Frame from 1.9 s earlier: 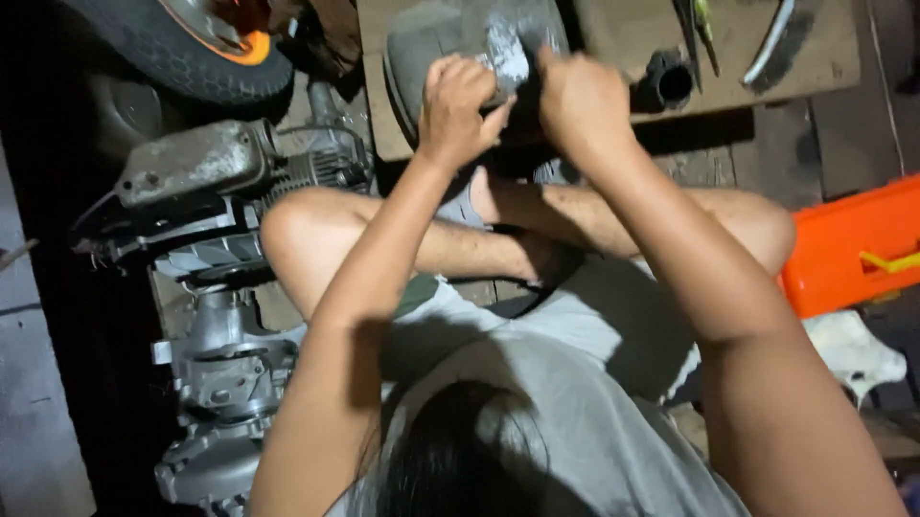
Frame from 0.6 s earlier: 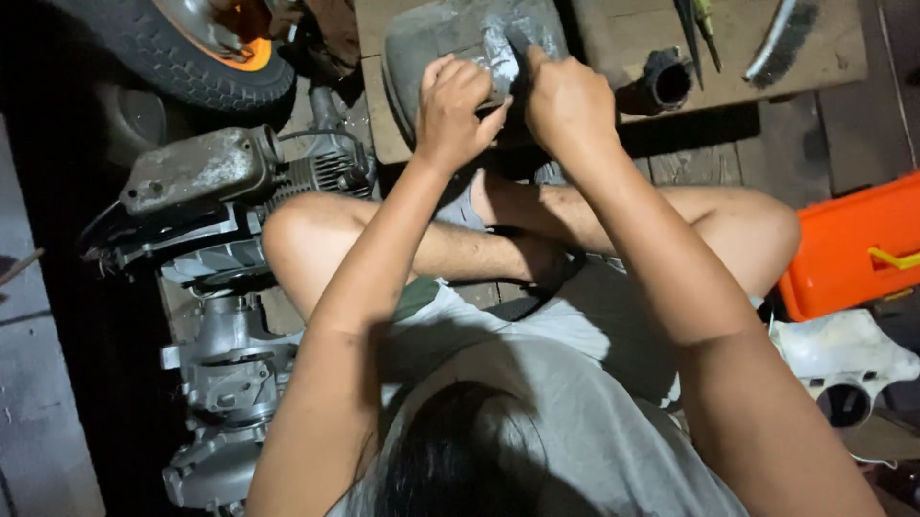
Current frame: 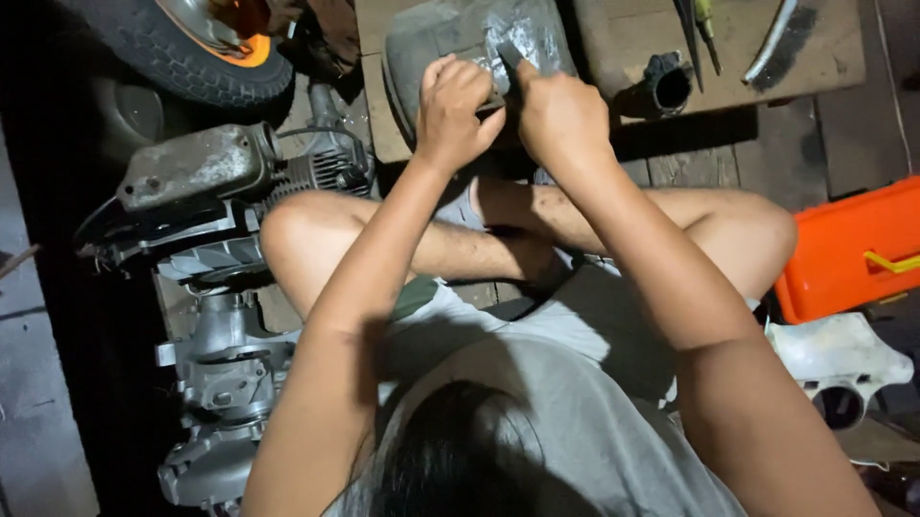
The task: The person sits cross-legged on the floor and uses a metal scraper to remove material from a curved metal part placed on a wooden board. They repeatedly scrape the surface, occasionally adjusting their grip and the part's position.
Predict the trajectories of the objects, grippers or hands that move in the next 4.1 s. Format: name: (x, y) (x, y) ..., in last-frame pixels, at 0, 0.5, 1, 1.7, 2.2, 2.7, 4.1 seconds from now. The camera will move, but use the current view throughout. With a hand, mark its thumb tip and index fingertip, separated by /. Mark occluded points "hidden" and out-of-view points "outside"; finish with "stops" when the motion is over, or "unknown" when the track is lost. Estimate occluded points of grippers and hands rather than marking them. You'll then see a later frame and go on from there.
small flat metal scraper: (512, 56) (516, 65) (511, 48) (510, 58) (507, 40) (531, 70) (539, 51)
right hand: (541, 108)/(531, 78) (540, 116)/(533, 82) (532, 95)/(530, 74) (531, 106)/(527, 72) (531, 88)/(528, 72) (550, 118)/(543, 76) (557, 97)/(551, 85)

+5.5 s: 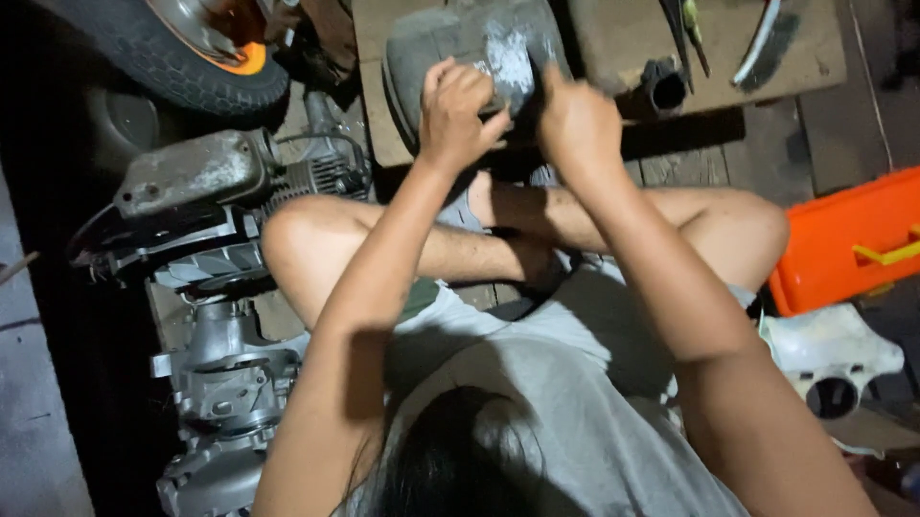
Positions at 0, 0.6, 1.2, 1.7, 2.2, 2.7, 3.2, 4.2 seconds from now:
gray metal muffler with curved pipe: (479, 47) (481, 53) (485, 46) (487, 45) (487, 49) (491, 46) (492, 47) (495, 38)
small flat metal scraper: (542, 57) (568, 101) (558, 86) (559, 89) (558, 67) (563, 86) (565, 73) (566, 85)
right hand: (560, 107)/(553, 72) (575, 125)/(577, 96) (568, 108)/(566, 91) (571, 121)/(569, 96) (566, 90)/(571, 85) (572, 112)/(573, 97) (574, 94)/(580, 92) (574, 118)/(579, 104)

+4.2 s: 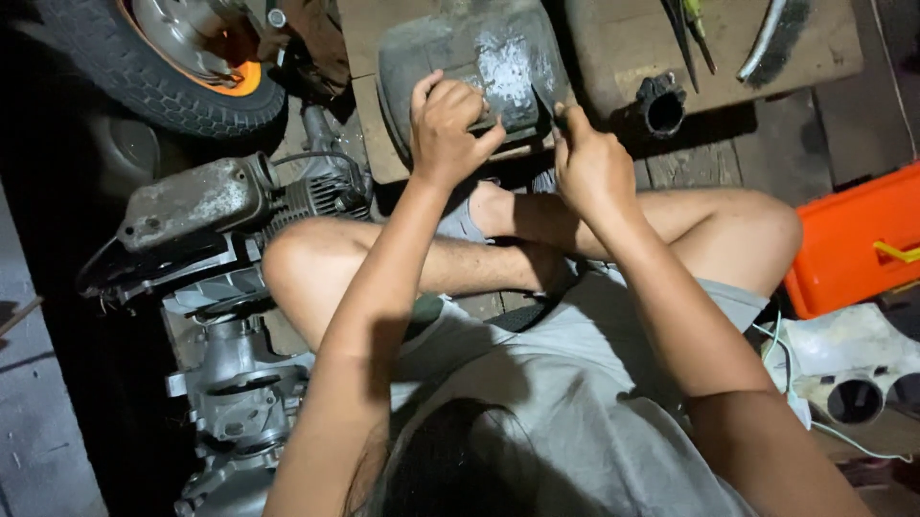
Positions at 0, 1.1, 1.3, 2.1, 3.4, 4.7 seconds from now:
small flat metal scraper: (549, 102) (521, 77) (519, 73) (521, 57) (527, 61) (654, 51)
right hand: (559, 136)/(563, 120) (556, 127)/(550, 84) (568, 113)/(550, 74) (553, 104)/(543, 64) (547, 105)/(540, 60) (641, 65)/(663, 62)

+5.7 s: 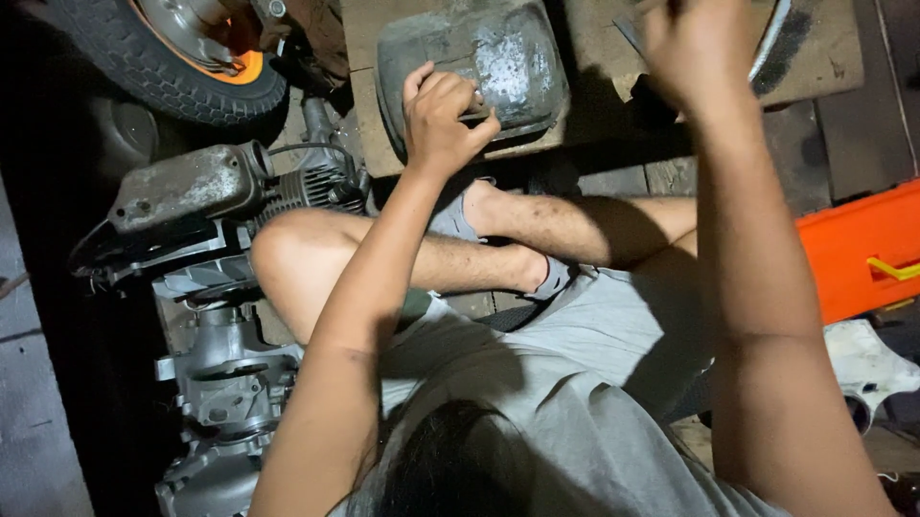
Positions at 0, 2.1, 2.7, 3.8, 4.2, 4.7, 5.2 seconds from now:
gray metal muffler with curved pipe: (473, 60) (475, 48) (480, 59) (478, 60) (480, 55) (493, 43) (495, 43)
long dark blade with pointed tang: (673, 7) hidden (544, 68) (592, 110) (570, 111) (597, 98) (583, 97)
left hand: (490, 107)/(474, 114) (495, 95)/(478, 102) (497, 106)/(482, 113) (501, 102)/(482, 111) (514, 99)/(485, 100) (515, 102)/(512, 88) (511, 104)/(504, 97)
right hand: (636, 16)/(649, 3) outside (557, 142)/(574, 127) (598, 180)/(607, 167) (592, 184)/(595, 153) (611, 156)/(616, 151) (611, 155)/(611, 134)

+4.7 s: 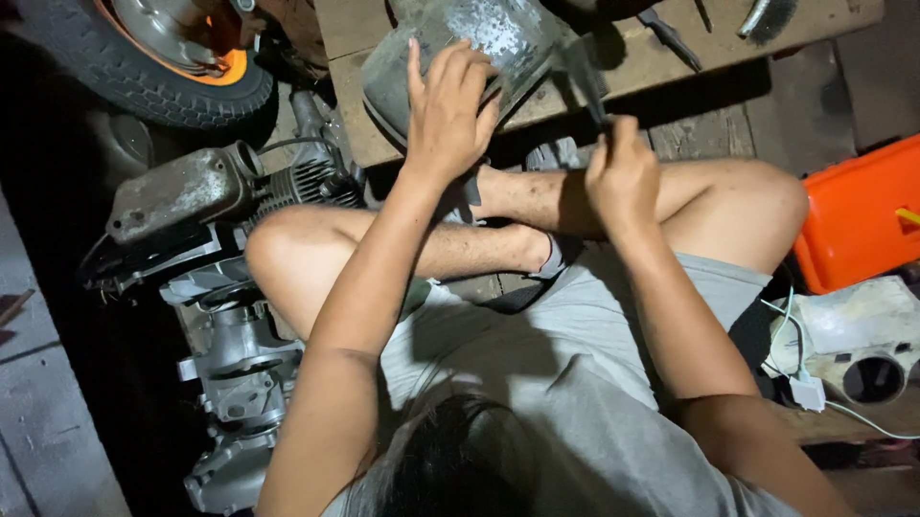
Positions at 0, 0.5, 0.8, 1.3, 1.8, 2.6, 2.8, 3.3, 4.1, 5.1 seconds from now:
gray metal muffler with curved pipe: (467, 32) (469, 32) (470, 43) (480, 36) (475, 35) (466, 19) (471, 11) (464, 15) (466, 21) (464, 14)
long dark blade with pointed tang: (585, 80) (571, 85) (531, 52) (569, 93) (541, 80) (561, 99) (560, 90) (570, 77) (808, 30) outside
left hand: (497, 93)/(492, 78) (493, 96)/(484, 89) (491, 93)/(477, 96) (495, 77)/(478, 73) (486, 74)/(470, 64) (480, 75)/(467, 72) stops
right hand: (607, 140)/(612, 134) (605, 140)/(604, 118) (580, 100)/(576, 71) (626, 113)/(619, 84) (588, 91)/(585, 74) (608, 120)/(606, 98) (599, 124)/(596, 108) (603, 122)/(601, 99) (739, 81)/(743, 71) (652, 30)/(667, 23)

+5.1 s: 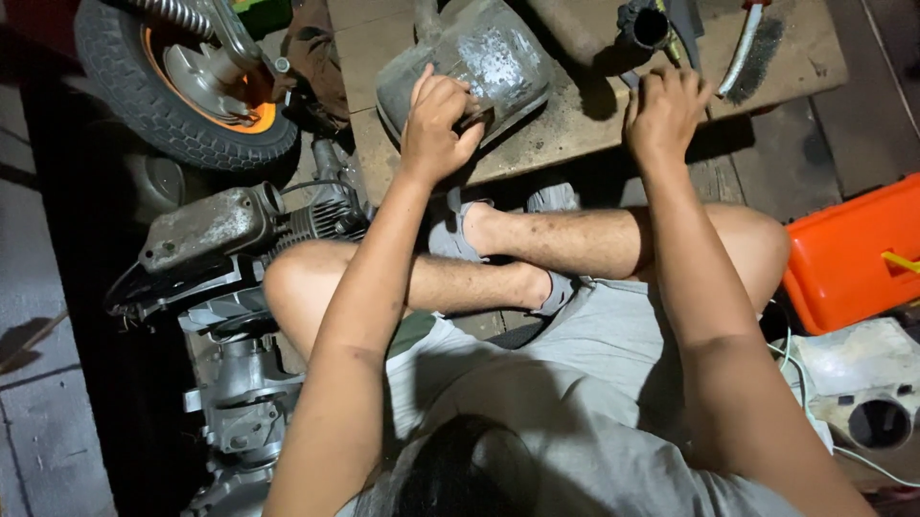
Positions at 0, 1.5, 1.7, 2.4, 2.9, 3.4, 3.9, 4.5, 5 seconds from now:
small flat metal scraper: (632, 82) (511, 105) (509, 112) (508, 121) (511, 131) (513, 132) (511, 138) (504, 144) (509, 137)
right hand: (633, 84)/(646, 78) (526, 142)/(520, 105) (525, 155)/(517, 113) (531, 172)/(521, 131) (533, 182)/(521, 138) (533, 179)/(523, 139) (527, 175)/(521, 142) (513, 172)/(512, 147) (506, 155)/(510, 134)

